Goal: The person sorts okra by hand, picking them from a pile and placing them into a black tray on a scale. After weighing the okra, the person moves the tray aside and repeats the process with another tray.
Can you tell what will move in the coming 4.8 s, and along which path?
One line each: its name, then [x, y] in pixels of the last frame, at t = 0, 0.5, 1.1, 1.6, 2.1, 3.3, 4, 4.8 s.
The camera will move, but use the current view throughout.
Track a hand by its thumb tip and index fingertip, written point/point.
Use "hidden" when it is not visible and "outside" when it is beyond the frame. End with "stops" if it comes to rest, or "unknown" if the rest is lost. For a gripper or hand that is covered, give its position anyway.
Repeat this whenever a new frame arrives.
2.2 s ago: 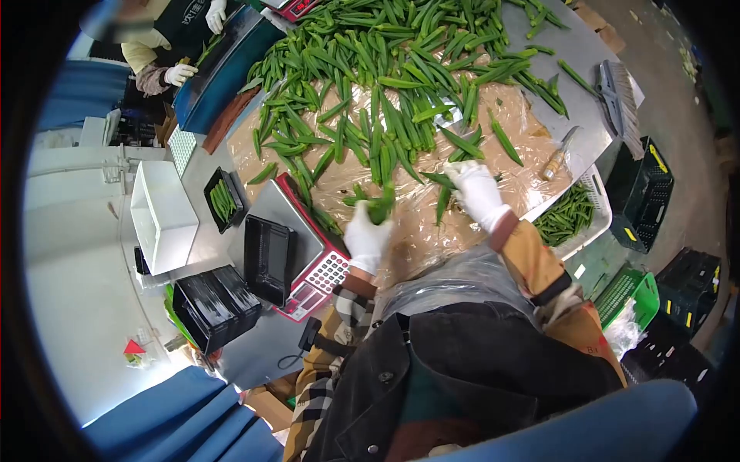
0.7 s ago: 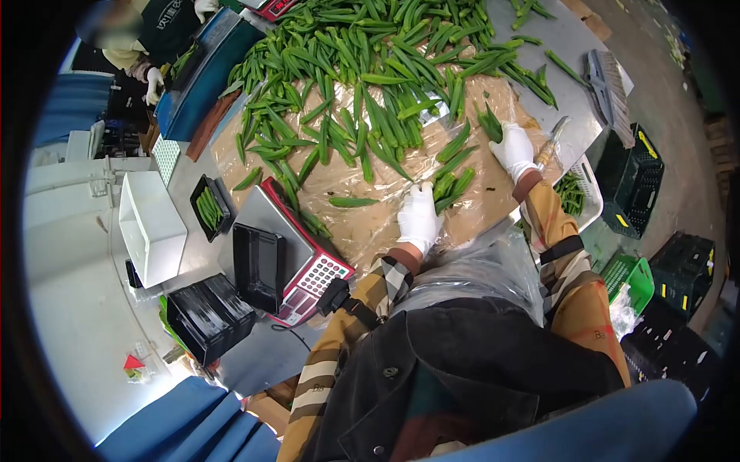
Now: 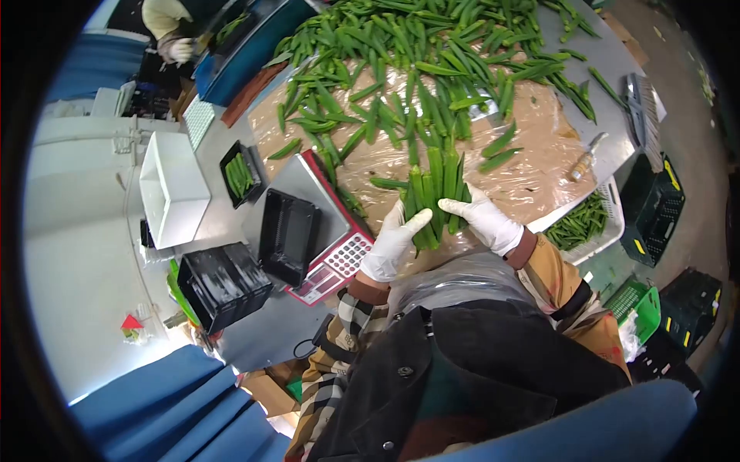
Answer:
black plastic tray: [288, 237] [288, 237] [288, 237] [288, 237] [288, 237] [288, 237] [288, 226] [227, 178]
knife with wooden handle: [587, 158] [587, 158] [587, 158] [587, 158] [586, 159] [503, 229] [469, 187] [550, 175]
bunch of green okra: [435, 199] [261, 244] [274, 227] [282, 227] [283, 233] [283, 233] [285, 225] [224, 177]
green okra pod: hidden hidden hidden hidden [234, 234] [444, 269] [263, 268] [242, 210]
left hand: [428, 210]/[427, 192] [262, 248]/[262, 229] [283, 230]/[265, 206] [286, 208]/[281, 198] [222, 226]/[223, 212] [451, 275]/[456, 271] [273, 260]/[271, 262] [231, 195]/[236, 195]
right hand: [441, 203]/[437, 188] [273, 250]/[269, 215] [271, 258]/[300, 225] [274, 243]/[290, 213] [574, 170]/[584, 161] [501, 239]/[505, 234] [481, 214]/[489, 204] [537, 196]/[545, 185]

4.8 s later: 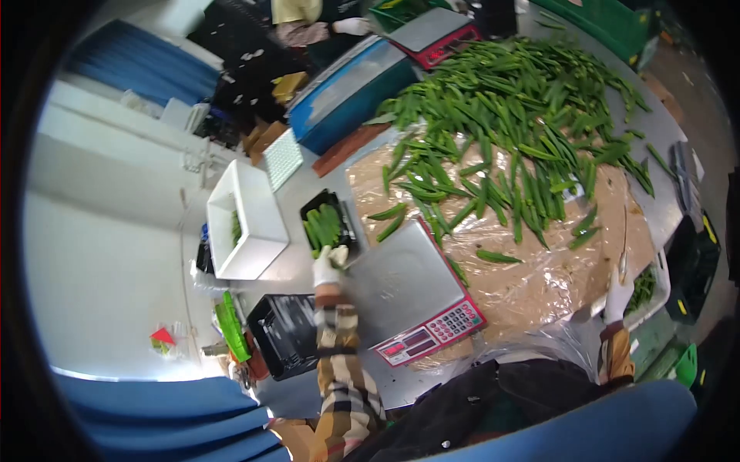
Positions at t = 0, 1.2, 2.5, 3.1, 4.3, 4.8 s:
black plastic tray: [326, 228] [372, 67] stops
black plastic tray: hidden [357, 292] [390, 286] stops
knife with wooden handle: [624, 248] [636, 212] stops
bunch of green okra: [323, 226] [376, 64] [376, 64] [376, 64] hidden hidden
green okra pod: [335, 263] [380, 328] [510, 200] [513, 231] hidden hidden
bunch of green okra: hidden hidden hidden hidden [489, 211] [524, 222]
left hand: [326, 246]/[330, 246] [380, 325]/[376, 316] [520, 204]/[508, 195] [524, 234]/[509, 225] [511, 221]/[505, 207] [533, 237]/[523, 220]
right hand: [615, 268]/[620, 258] [592, 243]/[589, 229] [600, 231]/[604, 226] [562, 201]/[569, 195] [591, 190]/[599, 188] [557, 211]/[563, 197]

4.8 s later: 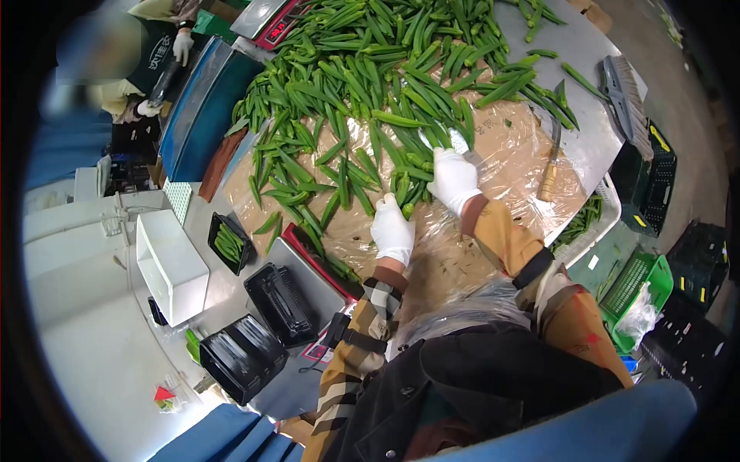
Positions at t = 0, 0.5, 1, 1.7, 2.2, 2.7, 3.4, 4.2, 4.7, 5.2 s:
black plastic tray: [281, 304] [281, 304] [281, 304] [281, 304] [281, 304] [281, 304] [281, 304] [281, 304] [272, 293] [221, 251]
bunch of green okra: [404, 196] [422, 248] [393, 276] [281, 316] [274, 309] [274, 309] [274, 309] [274, 309] [269, 295] [218, 252]
green okra pod: hidden hidden hidden hidden [434, 256] [444, 249] [378, 296] [407, 288] [408, 285] [414, 275]
green okra pod: hidden hidden hidden hidden [270, 331] [270, 331] [373, 326] [409, 313] [408, 309] [405, 294]
left hand: [410, 218]/[393, 203] [416, 269]/[408, 246] [385, 301]/[377, 284] [259, 337]/[264, 323] [245, 363]/[250, 348] [266, 344]/[259, 338] [363, 366]/[349, 357] [260, 358]/[263, 355] [267, 325]/[269, 317] [227, 279]/[226, 277]
right hand: [435, 180]/[440, 163] [433, 263]/[425, 251] [400, 289]/[394, 279] [279, 335]/[275, 311] [423, 274]/[421, 267] [437, 263]/[433, 261] [373, 308]/[367, 310] [401, 302]/[396, 300] [402, 299]/[397, 297] [402, 291]/[399, 283]

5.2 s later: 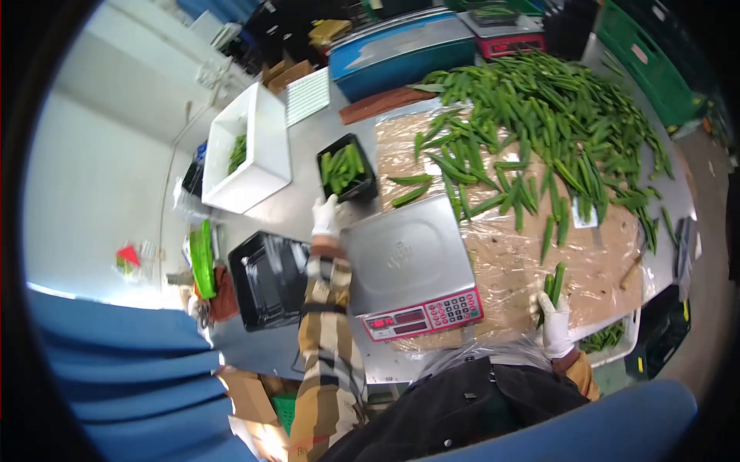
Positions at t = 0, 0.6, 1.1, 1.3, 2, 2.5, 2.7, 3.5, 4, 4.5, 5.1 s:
black plastic tray: hidden hidden [300, 230] [383, 265] [379, 274] stops
green okra pod: [557, 284] [574, 294] [571, 271] [574, 247] hidden hidden hidden hidden hidden hidden hidden
green okra pod: [546, 296] [567, 293] hidden hidden hidden hidden hidden hidden hidden hidden hidden
bunch of green okra: hidden hidden hidden hidden [612, 246] [606, 217] [566, 213] [545, 173] [546, 219] [547, 174] [553, 247]
left hand: [334, 197]/[329, 196] [272, 270]/[276, 271] [324, 281]/[319, 273] [399, 300]/[400, 288] [514, 202]/[512, 190] [536, 208]/[536, 200] [494, 210]/[493, 198] [509, 181]/[498, 173] [526, 217]/[517, 199] [522, 195]/[513, 185] [558, 239]/[557, 230]
right hand: [541, 294]/[538, 288] [559, 293]/[567, 283] [562, 271]/[567, 263] [567, 249]/[571, 242] [610, 241]/[605, 239] [602, 217]/[601, 212] [566, 217]/[574, 212] [548, 183]/[558, 172] [547, 232]/[558, 214] [555, 183]/[564, 172] [560, 245]/[556, 233]

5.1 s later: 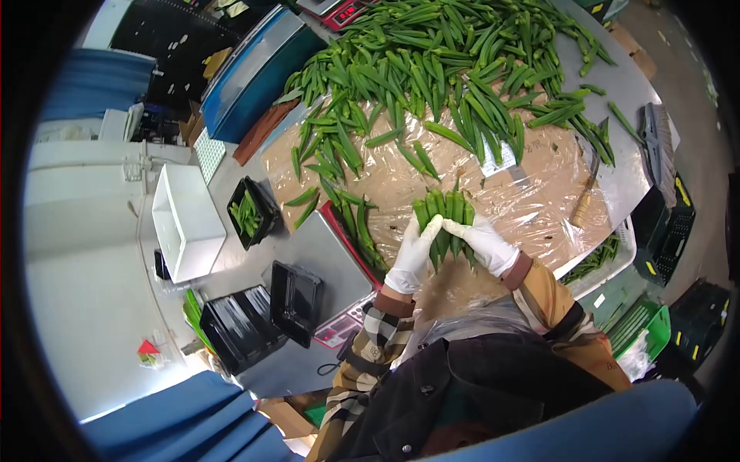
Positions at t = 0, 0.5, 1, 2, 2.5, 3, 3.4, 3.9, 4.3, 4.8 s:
black plastic tray: [296, 303] [296, 303] [296, 303] [300, 292] [241, 223] [240, 206] stops
black plastic tray: hidden hidden hidden hidden hidden hidden hidden [253, 292] [303, 287] hidden
bunch of green okra: [444, 223] [375, 287] [289, 310] [296, 298] [240, 224] [237, 206] stops
left hand: [437, 219]/[439, 204] [342, 282]/[368, 265] [255, 305]/[271, 293] [294, 332]/[299, 330] [244, 252]/[246, 251] [215, 327]/[202, 324] [229, 331]/[233, 330] [273, 332]/[274, 333] [296, 292]/[287, 280] [352, 85]/[343, 76]
right hand: [446, 222]/[444, 204] [385, 268]/[358, 273] [292, 309]/[290, 309] [457, 263]/[454, 259] [458, 261]/[454, 261] [451, 265]/[449, 265] [447, 269]/[444, 269] [444, 268]/[440, 271] [524, 201]/[517, 201] [548, 20]/[562, 20]

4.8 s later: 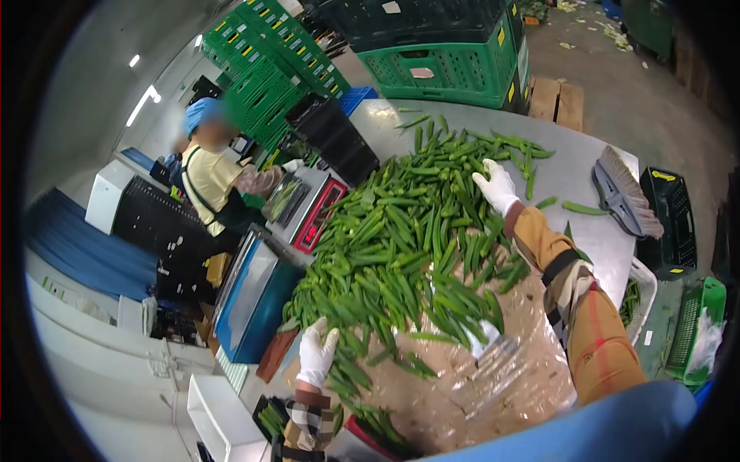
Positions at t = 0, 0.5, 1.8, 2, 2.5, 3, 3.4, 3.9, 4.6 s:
handful of green okra: hidden [415, 204] [474, 423] [472, 427] [472, 427] [471, 429] [468, 434] [478, 423] [456, 430]
few green okra pods: hidden hidden hidden hidden hidden hidden [542, 413] [552, 396] [495, 404]
left hand: [334, 332]/[325, 321] [384, 234]/[365, 217] [489, 460]/[480, 453] outside [437, 452]/[435, 445] [459, 458]/[463, 446] [451, 456]/[452, 446] [462, 440]/[464, 430] [436, 446]/[433, 438]
right hand: [474, 176]/[486, 161] [438, 168]/[456, 164] [531, 412]/[503, 405] [530, 413]/[510, 404] [499, 429]/[496, 417] [475, 435]/[480, 418] [540, 398]/[533, 401] [543, 403]/[546, 391] [507, 410]/[505, 400]

